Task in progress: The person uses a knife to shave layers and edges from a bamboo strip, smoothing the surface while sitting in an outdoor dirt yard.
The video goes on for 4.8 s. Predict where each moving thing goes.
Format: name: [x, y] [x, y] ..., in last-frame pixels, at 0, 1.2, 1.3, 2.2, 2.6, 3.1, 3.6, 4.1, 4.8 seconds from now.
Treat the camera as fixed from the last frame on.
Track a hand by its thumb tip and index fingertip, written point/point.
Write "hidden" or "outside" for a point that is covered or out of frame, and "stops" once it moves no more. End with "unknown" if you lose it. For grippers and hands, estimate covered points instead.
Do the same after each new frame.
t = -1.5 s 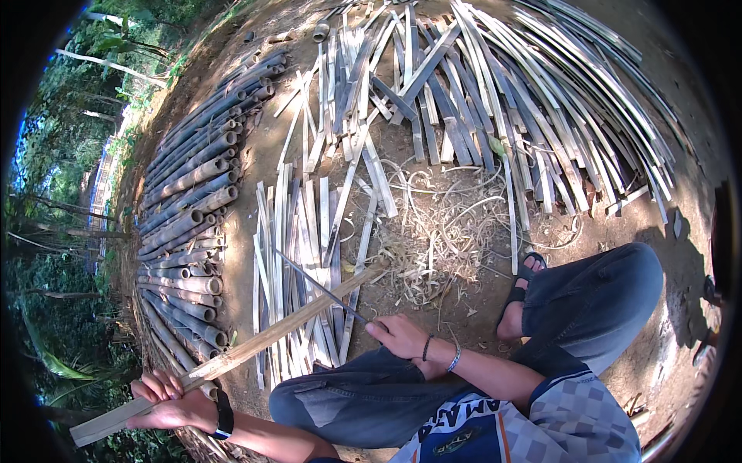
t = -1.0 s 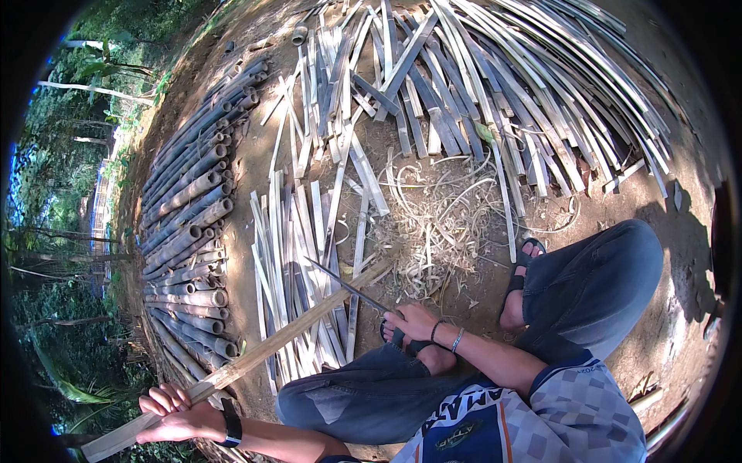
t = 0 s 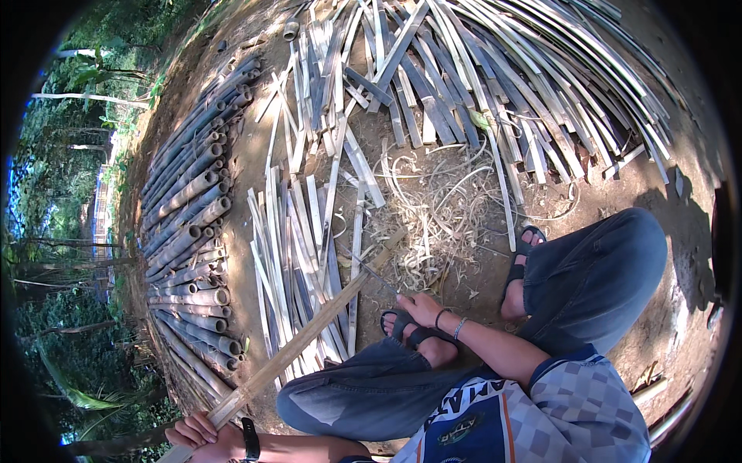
long dark-bladed knife: [383, 281] [352, 293] [341, 299] [372, 281] [382, 279] [347, 296] [355, 287] [341, 297] [354, 286]
left hand: outside/[192, 445] outside/[193, 450] outside/[193, 448] outside/[186, 443] outside/[185, 443] outside/[190, 449] outside/[190, 448] outside/[189, 450] outside/[178, 441]
right hand: [394, 301]/[410, 313] [380, 317]/[393, 329] [371, 325]/[387, 334] [391, 305]/[403, 321] [391, 305]/[397, 324] [381, 324]/[394, 332] [378, 312]/[397, 330] [373, 319]/[392, 329] [379, 310]/[395, 327]

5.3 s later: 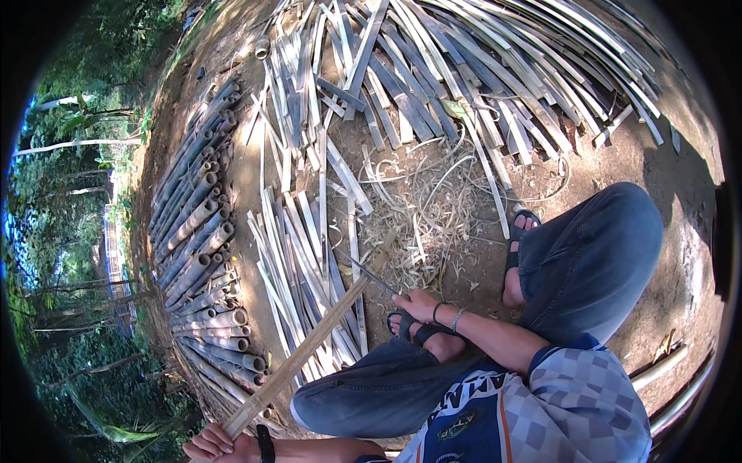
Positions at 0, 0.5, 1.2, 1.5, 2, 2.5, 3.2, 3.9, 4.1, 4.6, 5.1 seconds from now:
long dark-bladed knife: [373, 277] [368, 283] [391, 273] [316, 327] [323, 330] [348, 300] [343, 311] [342, 300] [318, 323] [327, 311] [320, 315]
long pale bamboo strip: [306, 350] [305, 347] [303, 349] [294, 353] [292, 355] stops
left hand: outside/[208, 459] outside/[208, 455] outside/[207, 455] outside/[203, 447] outside/[202, 446] outside/[198, 441] stops
right hand: [392, 298]/[411, 313] [390, 302]/[408, 313] [401, 294]/[417, 310] [357, 350]/[372, 353] [367, 343]/[381, 347] [377, 323]/[392, 329] [378, 322]/[391, 330] [373, 323]/[389, 331] [354, 346]/[369, 352] [358, 333]/[377, 344] [356, 338]/[375, 347]

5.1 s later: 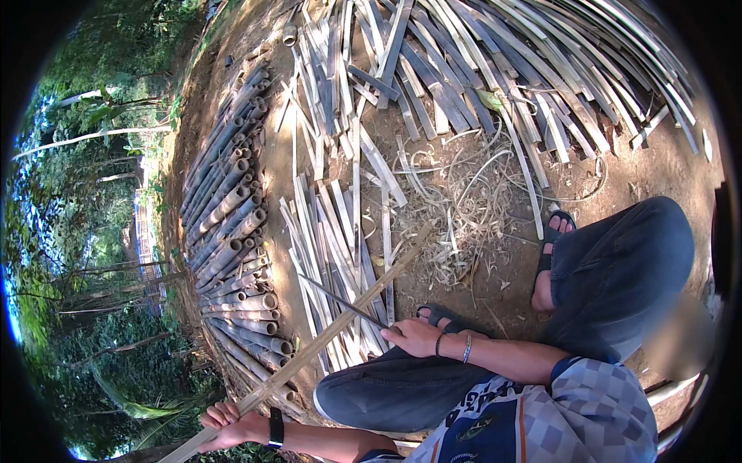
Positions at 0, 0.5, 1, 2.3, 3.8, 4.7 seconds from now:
long dark-bladed knife: [350, 307] [342, 314] [351, 307] [431, 265] [463, 193] [429, 239]
long pale bamboo strip: hidden hidden hidden hidden [331, 326] [296, 397]
left hand: [199, 451]/[217, 426] [200, 454]/[219, 429] [199, 457]/[219, 431] [189, 452]/[209, 426] [334, 392]/[327, 376] outside/[247, 458]
right hand: [384, 332]/[402, 341] [381, 338]/[399, 344] [383, 334]/[402, 339] [431, 287]/[447, 305] [479, 231]/[491, 238] [446, 272]/[461, 278]

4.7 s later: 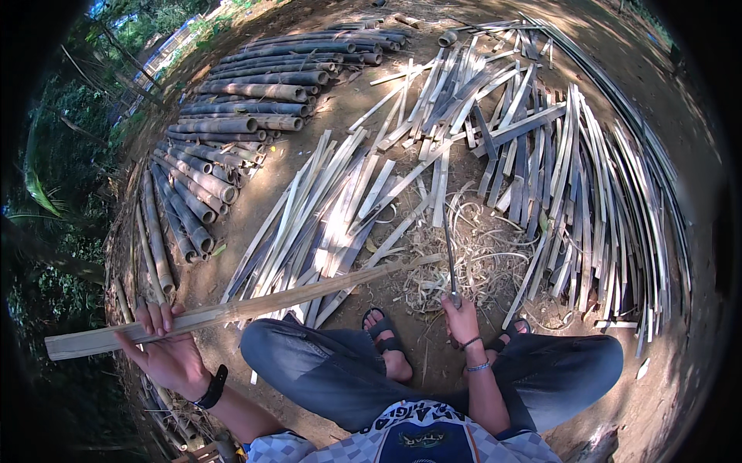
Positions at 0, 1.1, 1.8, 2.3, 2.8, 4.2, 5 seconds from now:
long dark-bladed knife: [451, 264] [389, 300] [397, 307] [390, 307] [385, 306] [393, 299] [387, 301]
long pale bamboo strip: [267, 303] [249, 267] [267, 275] [263, 281] [281, 291] [297, 302] [314, 318]
left hand: [117, 330]/[146, 336] [163, 236]/[182, 255] [139, 267]/[175, 263] [134, 278]/[173, 274] [135, 298]/[171, 293] [137, 334]/[178, 319] [154, 388]/[191, 366]
right hand: [444, 296]/[447, 309] [393, 329]/[399, 336] [404, 328]/[406, 341] [402, 331]/[405, 343] [399, 332]/[403, 343] [390, 323]/[390, 337] [394, 323]/[396, 335]

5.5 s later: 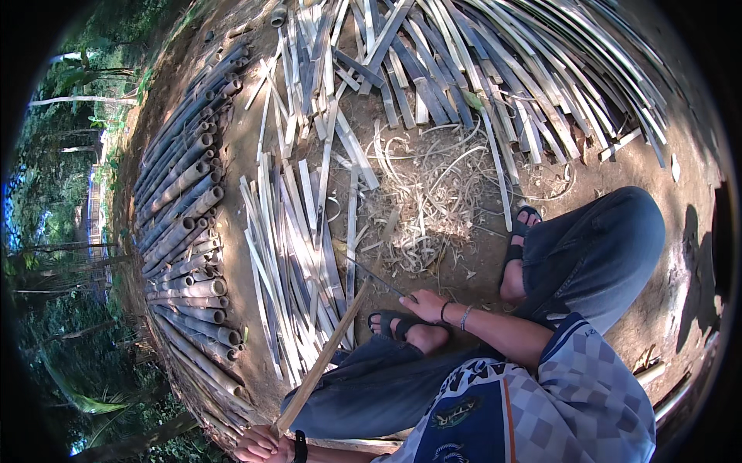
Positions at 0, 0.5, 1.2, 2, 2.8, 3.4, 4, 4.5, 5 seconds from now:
long dark-bladed knife: [379, 280] [377, 280] [399, 277] [400, 273] [367, 292] [373, 287] [359, 306] [384, 283] [369, 300]
long pale bamboo strip: [323, 359] [324, 351] [320, 351] [320, 350] [307, 349] stops
left hand: outside/[259, 458] outside/[254, 456] outside/[248, 452] outside/[246, 450] [226, 456]/[235, 434] [224, 456]/[233, 432] [224, 457]/[232, 432] [223, 455]/[232, 430] [224, 455]/[226, 428]
right hand: [400, 302]/[412, 309] [403, 299]/[415, 305] [410, 295]/[424, 306] [412, 294]/[424, 299] [393, 313]/[402, 316] [393, 310]/[404, 313] [391, 319]/[402, 318] [402, 309]/[413, 307] [401, 318]/[411, 313]

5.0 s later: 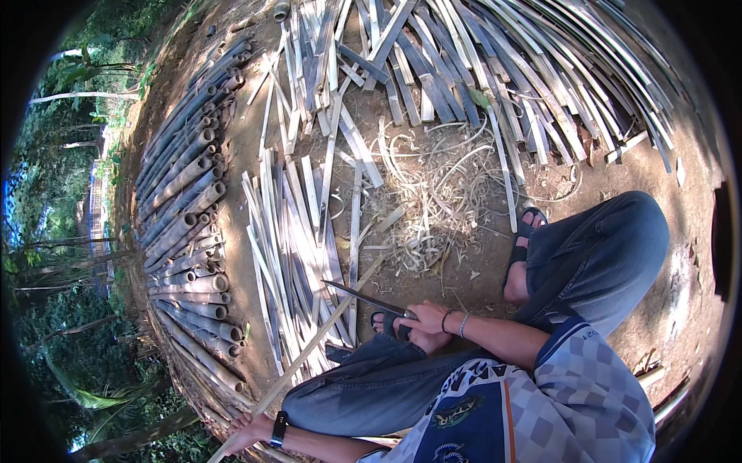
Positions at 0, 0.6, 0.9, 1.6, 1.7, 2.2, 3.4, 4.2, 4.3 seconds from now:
long dark-bladed knife: [371, 300] [393, 277] [399, 277] [398, 276] [396, 281] [416, 298] [415, 244] [426, 262] [426, 262]
long pale bamboo strip: [308, 348] [306, 352] [305, 353] [306, 356] [302, 362] [254, 396] [248, 414] [298, 337] [300, 333]
left hand: [227, 455]/[228, 428] [226, 457]/[232, 430] [226, 456]/[232, 431] [225, 457]/[237, 434] outside/[233, 440] [206, 459]/[219, 432] outside [181, 459]/[192, 445] [182, 452]/[193, 438]
right hand: [403, 318]/[414, 313] [412, 304]/[425, 303] [415, 303]/[428, 302] [416, 302]/[431, 301] [415, 305]/[430, 302] [416, 305]/[429, 307] [435, 280]/[449, 266] [456, 178]/[463, 147] [461, 181]/[468, 151]

